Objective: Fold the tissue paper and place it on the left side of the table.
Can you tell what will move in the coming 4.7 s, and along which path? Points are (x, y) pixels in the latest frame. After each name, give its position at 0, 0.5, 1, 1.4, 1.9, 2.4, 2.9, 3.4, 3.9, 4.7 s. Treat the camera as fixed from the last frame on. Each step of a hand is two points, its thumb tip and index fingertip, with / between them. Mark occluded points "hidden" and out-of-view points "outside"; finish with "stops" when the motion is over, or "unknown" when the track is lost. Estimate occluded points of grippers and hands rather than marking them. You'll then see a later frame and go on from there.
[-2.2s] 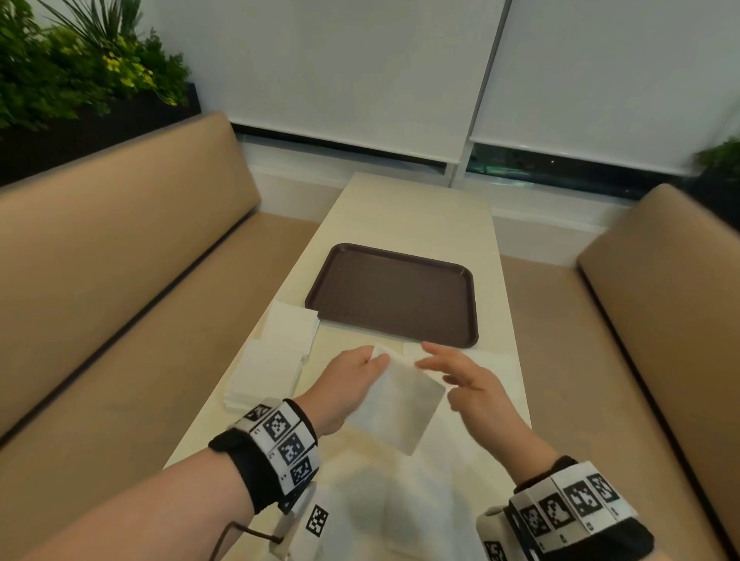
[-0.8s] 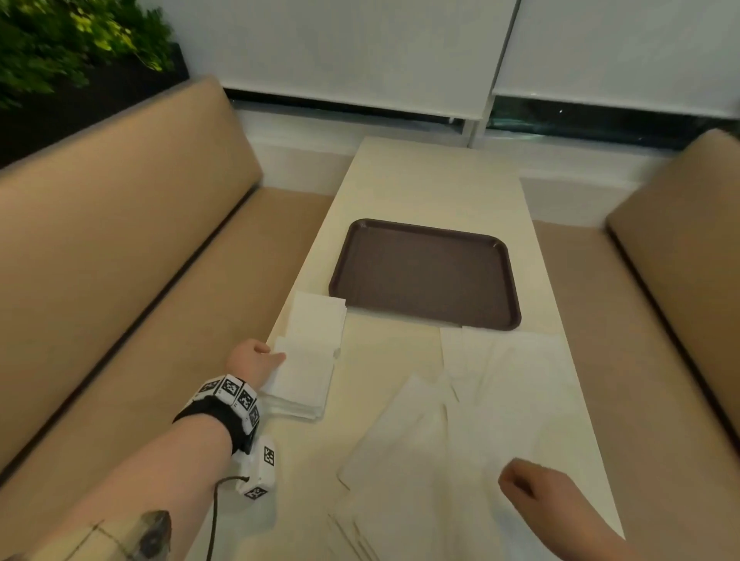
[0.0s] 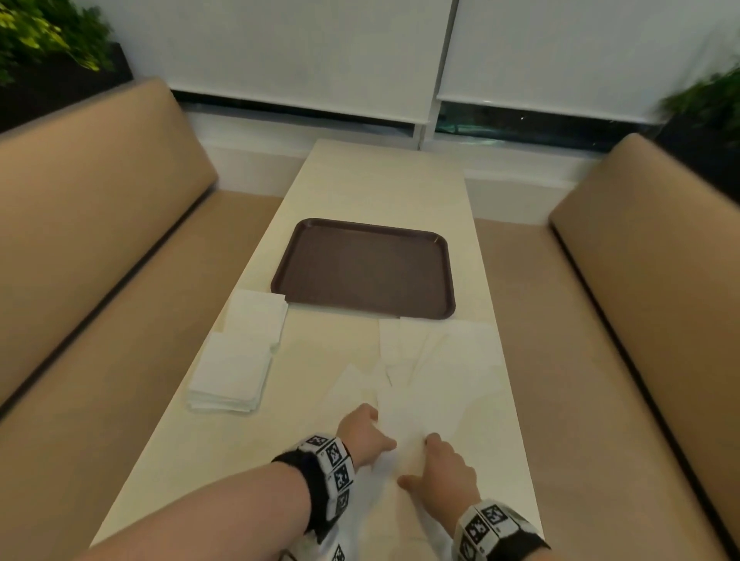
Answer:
white tissue paper: (402, 434) (396, 391) (404, 366) (395, 381) (373, 390) (322, 416) (218, 363) (229, 367) stops
white tissue paper: hidden hidden hidden hidden hidden hidden hidden hidden (387, 481) (415, 496)
left hand: (396, 444)/(383, 425) (376, 374)/(387, 366) (376, 358)/(386, 337) (360, 350)/(366, 341) (362, 335)/(369, 340) (328, 353)/(332, 358) (220, 337)/(214, 334) (229, 349)/(209, 334) (213, 361)/(201, 347) (399, 483)/(387, 449)
right hand: (397, 474)/(425, 446) (399, 389)/(401, 372) (421, 340)/(404, 329) (436, 357)/(419, 360) (441, 371)/(406, 372) (379, 379)/(385, 404) (416, 452)/(413, 472) (409, 448)/(412, 461) (397, 467)/(416, 439) (424, 476)/(429, 445)

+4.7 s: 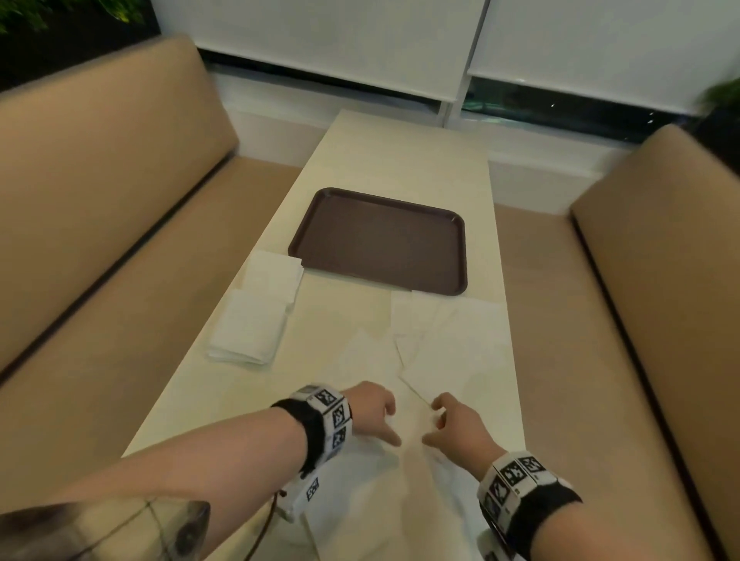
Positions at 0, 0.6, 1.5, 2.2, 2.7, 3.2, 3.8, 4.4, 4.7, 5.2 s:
white tissue paper: (414, 453) (412, 442) (393, 335) (379, 323) (362, 339) (253, 317) (245, 313) (239, 308) stops
white tissue paper: hidden hidden hidden hidden hidden hidden hidden (354, 426) (374, 422) (385, 350)
left hand: (401, 439)/(391, 409) (382, 433)/(381, 439) (373, 307)/(379, 294) (376, 290)/(385, 288) (364, 288)/(365, 304) (241, 299)/(251, 300) (236, 307)/(225, 294) (267, 295)/(253, 272) (373, 400)/(372, 379) (371, 332)/(369, 341)
right hand: (424, 436)/(431, 410) (431, 459)/(432, 434) (420, 310)/(403, 302) (431, 324)/(389, 303) (385, 305)/(401, 325) (422, 347)/(413, 365) (401, 400)/(398, 405) (379, 414)/(399, 382) (392, 403)/(394, 388) (408, 310)/(417, 301)

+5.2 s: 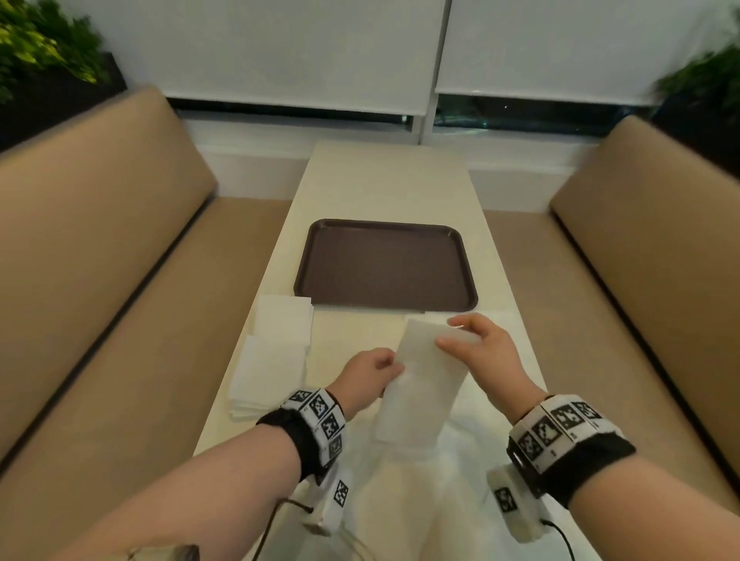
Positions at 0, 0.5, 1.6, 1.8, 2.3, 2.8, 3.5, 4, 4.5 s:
white tissue paper: (421, 384) (426, 360) (438, 391) (433, 395) (292, 365) (283, 304) (284, 321) stops
white tissue paper: hidden hidden hidden hidden hidden hidden (398, 468) (398, 468) (422, 465)
left hand: (401, 367)/(402, 376) (410, 342)/(421, 330) (438, 334)/(433, 339) (413, 347)/(400, 366) (272, 338)/(270, 345) (260, 290)/(259, 300) (248, 280)/(229, 294) (379, 367)/(372, 356) (419, 421)/(403, 427)
right hand: (439, 340)/(446, 329) (443, 319)/(428, 312) (431, 339)/(448, 363) (430, 348)/(451, 368) (461, 388)/(456, 404) (460, 428)/(454, 438) (438, 442)/(441, 424) (434, 436)/(442, 427) (456, 411)/(445, 399)

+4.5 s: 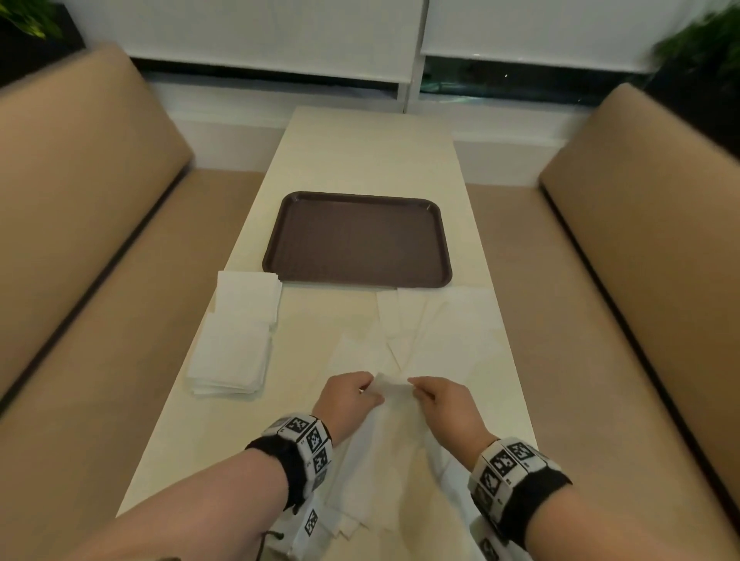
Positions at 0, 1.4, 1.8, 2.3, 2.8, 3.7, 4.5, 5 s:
white tissue paper: (384, 440) (406, 381) (406, 382) (370, 391) (252, 287) (248, 293) stops
white tissue paper: hidden hidden hidden hidden hidden (390, 454) (411, 425) (387, 315)
left hand: (381, 397)/(364, 403) (382, 356)/(395, 347) (377, 322)/(399, 347) (358, 343)/(352, 356) (218, 268)/(226, 272) (237, 252)/(222, 238) (386, 391)/(394, 391) (372, 318)/(380, 305)
right hand: (418, 388)/(408, 375) (431, 351)/(412, 347) (449, 363)/(406, 365) (365, 341)/(377, 358) (416, 377)/(402, 385) (410, 432)/(422, 405) (415, 411)/(440, 376) (408, 315)/(398, 301)

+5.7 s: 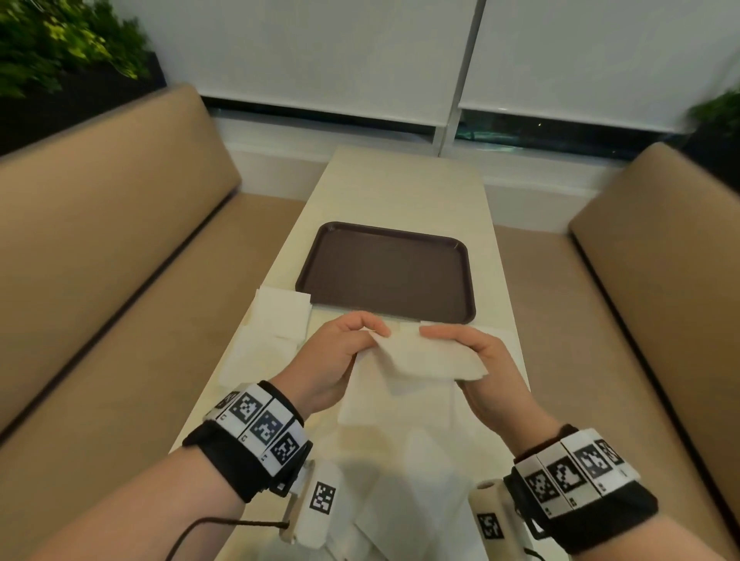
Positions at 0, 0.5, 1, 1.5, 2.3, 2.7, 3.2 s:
white tissue paper: (410, 368) (400, 374) (394, 410) (316, 340) (284, 317) (279, 313) (279, 313)
white tissue paper: hidden hidden hidden hidden (394, 475) (394, 475) (426, 478)
left hand: (380, 342)/(388, 335) (377, 329)/(387, 323) (391, 346)/(398, 340) (299, 313)/(292, 326) (269, 294)/(247, 276) (370, 361)/(367, 351) (401, 454)/(410, 427)
right hand: (430, 347)/(418, 329) (426, 370)/(397, 360) (391, 353)/(396, 367) (404, 392)/(409, 407) (418, 434)/(420, 417) (408, 464)/(433, 419) (437, 479)/(451, 441)

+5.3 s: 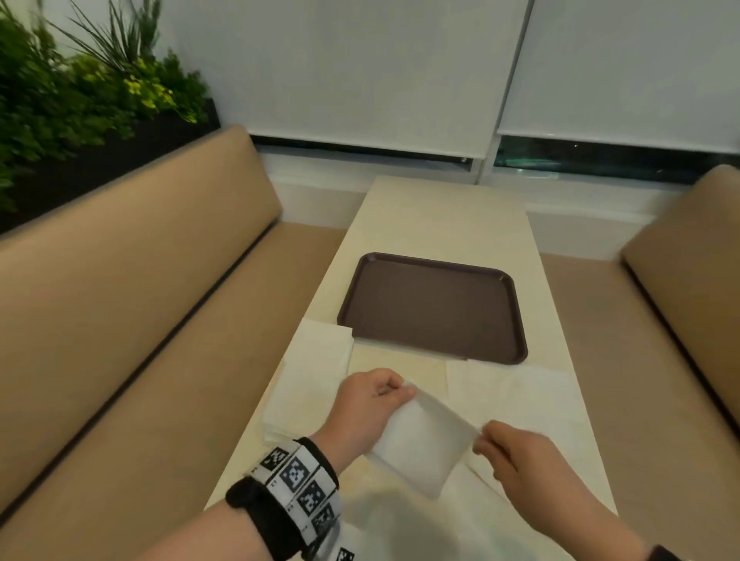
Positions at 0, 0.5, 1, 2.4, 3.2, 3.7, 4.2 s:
white tissue paper: (424, 440) hidden hidden (330, 351) stops
white tissue paper: hidden hidden (440, 506) (523, 439) (498, 422) (490, 383) (482, 413)

